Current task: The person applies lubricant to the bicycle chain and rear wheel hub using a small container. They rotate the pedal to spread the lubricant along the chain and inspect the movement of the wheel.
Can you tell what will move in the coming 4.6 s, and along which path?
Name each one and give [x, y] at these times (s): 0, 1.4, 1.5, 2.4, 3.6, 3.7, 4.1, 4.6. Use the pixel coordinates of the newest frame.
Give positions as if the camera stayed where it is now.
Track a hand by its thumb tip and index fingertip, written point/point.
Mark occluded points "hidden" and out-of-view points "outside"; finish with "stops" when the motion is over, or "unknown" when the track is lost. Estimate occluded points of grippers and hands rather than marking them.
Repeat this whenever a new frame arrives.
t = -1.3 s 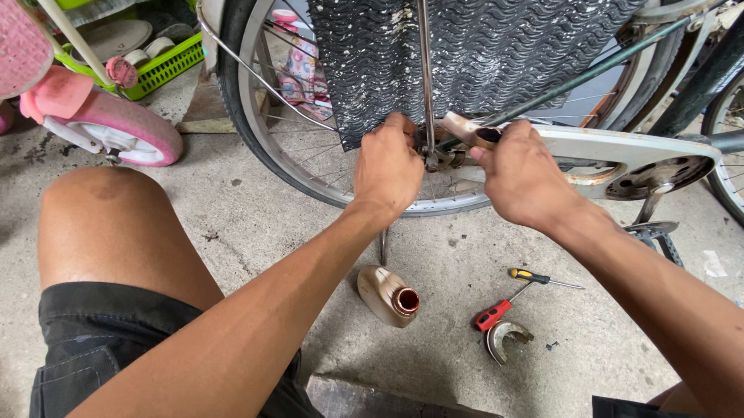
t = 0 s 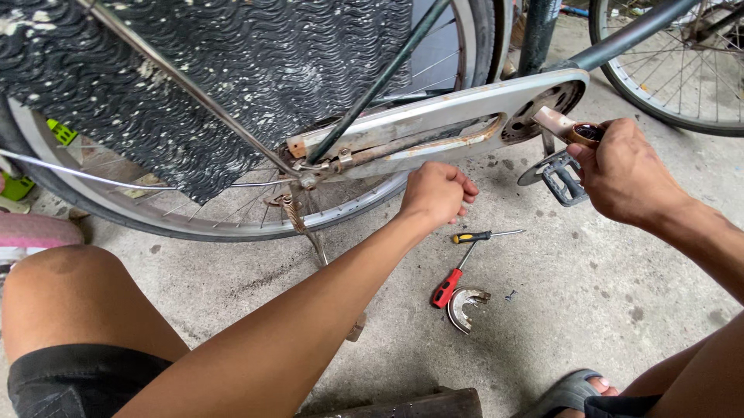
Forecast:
small brown oil cup with spout: [578, 131] [617, 132] [613, 131] [575, 140] [534, 142] [537, 143] [577, 150] [601, 148]
left hand: [454, 187]/[473, 194] [554, 145]/[549, 156] [549, 141]/[542, 155] [568, 137]/[571, 154] [541, 146]/[520, 160] [544, 148]/[524, 161] [522, 175]/[526, 180] [552, 142]/[542, 158]
right hand: [570, 147]/[602, 157] [612, 144]/[648, 144] [607, 144]/[644, 142] [570, 160]/[606, 149] [537, 171]/[569, 149] [539, 171]/[571, 149] [568, 163]/[605, 159] [590, 159]/[630, 156]

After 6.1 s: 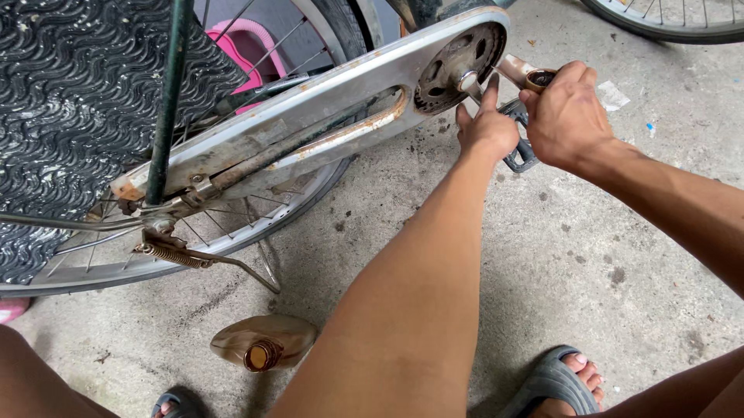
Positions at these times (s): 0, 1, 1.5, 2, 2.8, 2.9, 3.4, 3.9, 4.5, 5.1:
small brown oil cup with spout: [532, 78] [523, 82] [521, 82] [496, 90] [489, 100] [478, 102] [394, 132] [345, 163] [334, 169] [339, 181]
black bicycle pedal with crank: [521, 146] [521, 146] [521, 146] [491, 156] [484, 160] [485, 169] stops
left hand: [501, 124]/[486, 78] [484, 123]/[478, 74] [462, 176]/[441, 150] [468, 116]/[476, 115] [447, 164]/[457, 163] [440, 164]/[450, 164] [380, 151]/[391, 161] [334, 178]/[344, 190] [350, 175]/[301, 196] [359, 188]/[340, 206]
right hand: [523, 93]/[569, 84] [515, 93]/[562, 84] [511, 89]/[554, 90] [493, 110]/[532, 98] [484, 118]/[522, 102] [474, 121]/[512, 103] [393, 156]/[428, 129] [366, 203]/[376, 161] [344, 203]/[372, 184] [346, 233]/[362, 211]

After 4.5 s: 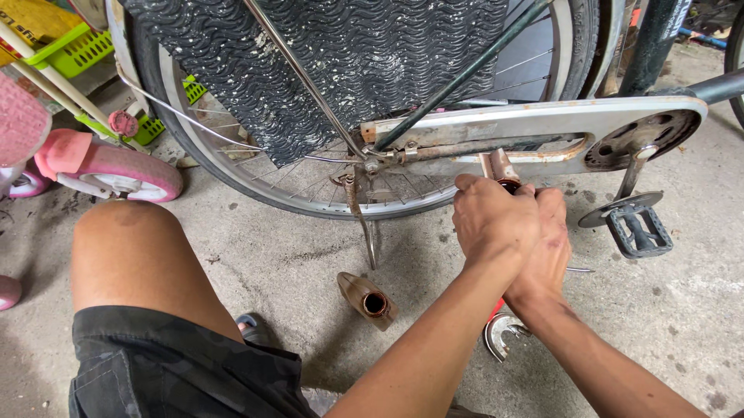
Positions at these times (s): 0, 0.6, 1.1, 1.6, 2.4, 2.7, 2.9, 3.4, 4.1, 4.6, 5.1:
small brown oil cup with spout: [505, 178] [501, 189] [499, 186] [500, 197] [488, 195] [497, 196] [501, 197] [497, 192] [476, 200] [463, 204] [456, 212]
left hand: [532, 184]/[472, 187] [526, 199]/[494, 208] [523, 201]/[474, 194] [478, 186]/[471, 205] [505, 203]/[457, 202] [518, 210]/[461, 199] [523, 212]/[464, 197] [512, 209]/[468, 195] [481, 216]/[458, 203] [469, 222]/[443, 202] [467, 236]/[440, 210]
right hand: [502, 206]/[528, 202] [486, 232]/[507, 220] [490, 224]/[520, 215] [487, 217]/[521, 210] [480, 219]/[511, 217] [504, 214]/[517, 226] [502, 216]/[520, 223] [490, 217]/[516, 221] [495, 216]/[485, 220] [478, 212]/[478, 230] [471, 222]/[470, 226]

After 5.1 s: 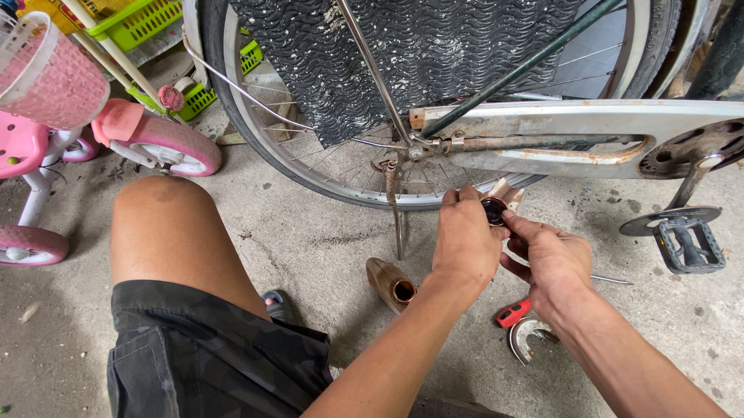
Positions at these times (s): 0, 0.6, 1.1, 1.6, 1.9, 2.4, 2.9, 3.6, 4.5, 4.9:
small brown oil cup with spout: [495, 207] [484, 201] [450, 196] [392, 189] [398, 190] [407, 185] [404, 189] [395, 178] [367, 183] [365, 182]
left hand: [505, 232]/[478, 203] [491, 221]/[463, 194] [455, 212]/[436, 191] [396, 200]/[386, 182] [404, 200]/[390, 183] [411, 206]/[394, 184] [411, 208]/[392, 185] [402, 197]/[385, 176] [374, 200]/[358, 179] [372, 197]/[356, 179]
right hand: [509, 219]/[508, 223] [497, 210]/[497, 220] [494, 202]/[480, 218] [558, 183]/[548, 186] [620, 160]/[619, 167] [636, 167]/[675, 179] [624, 155]/[624, 176] [547, 135]/[579, 50] [573, 120]/[614, 74] [561, 91]/[595, 9]

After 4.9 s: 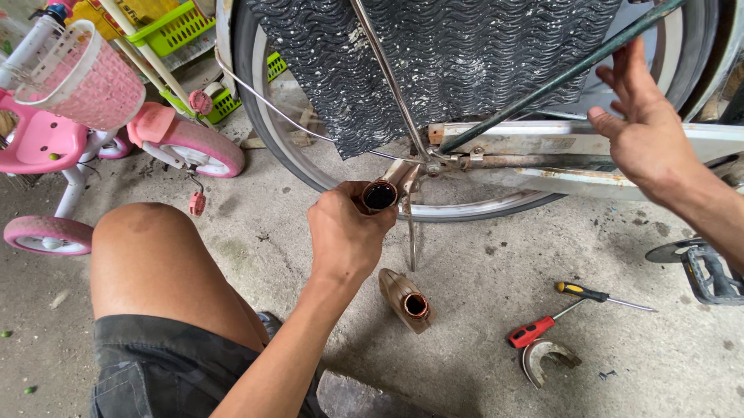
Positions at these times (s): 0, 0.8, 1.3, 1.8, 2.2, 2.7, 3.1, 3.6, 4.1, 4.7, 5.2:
small brown oil cup with spout: [384, 194] [381, 173] [382, 157] [385, 152] [388, 148] [375, 154] [366, 147] [347, 153] [337, 156] [336, 157] [344, 155]
left hand: [390, 210]/[375, 191] [390, 191]/[376, 176] [385, 177]/[377, 158] [391, 168]/[380, 157] [391, 164]/[380, 154] [377, 173]/[366, 157] [368, 166]/[359, 144] [349, 174]/[334, 149] [337, 177]/[329, 159] [334, 178]/[326, 161] [345, 176]/[338, 157]
right hand: [592, 110]/[632, 27] [612, 102]/[629, 61] [609, 104]/[627, 68] [604, 110]/[615, 78] [602, 114]/[613, 78] [600, 115]/[611, 79] [599, 107]/[607, 84] [506, 119]/[504, 107] [427, 118]/[414, 136] [431, 124]/[408, 119] [429, 128]/[401, 120]

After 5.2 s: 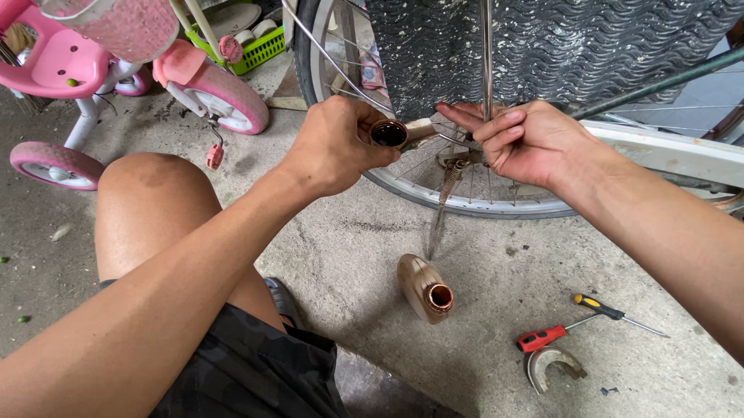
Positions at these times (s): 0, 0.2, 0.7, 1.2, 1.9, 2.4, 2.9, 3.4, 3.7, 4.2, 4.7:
small brown oil cup with spout: [394, 134] [397, 133] [402, 136] [362, 133] [359, 127] [363, 126] [383, 126] [412, 123] [421, 118] [435, 121] [440, 123]
left hand: [393, 156]/[386, 134] [394, 157]/[387, 137] [399, 158]/[394, 136] [361, 157]/[347, 135] [358, 152]/[347, 129] [364, 150]/[349, 129] [385, 148]/[374, 128] [412, 143]/[392, 133] [422, 140]/[396, 126] [432, 147]/[407, 131] [436, 145]/[411, 129]
right hand: [486, 118]/[453, 105] [491, 117]/[462, 108] [494, 99]/[479, 123] [436, 145]/[435, 136] [450, 142]/[435, 130] [417, 128]/[446, 151] [447, 170]/[462, 129] [488, 175]/[491, 154] [501, 171]/[506, 154] [508, 143]/[527, 111] [497, 124]/[491, 138]

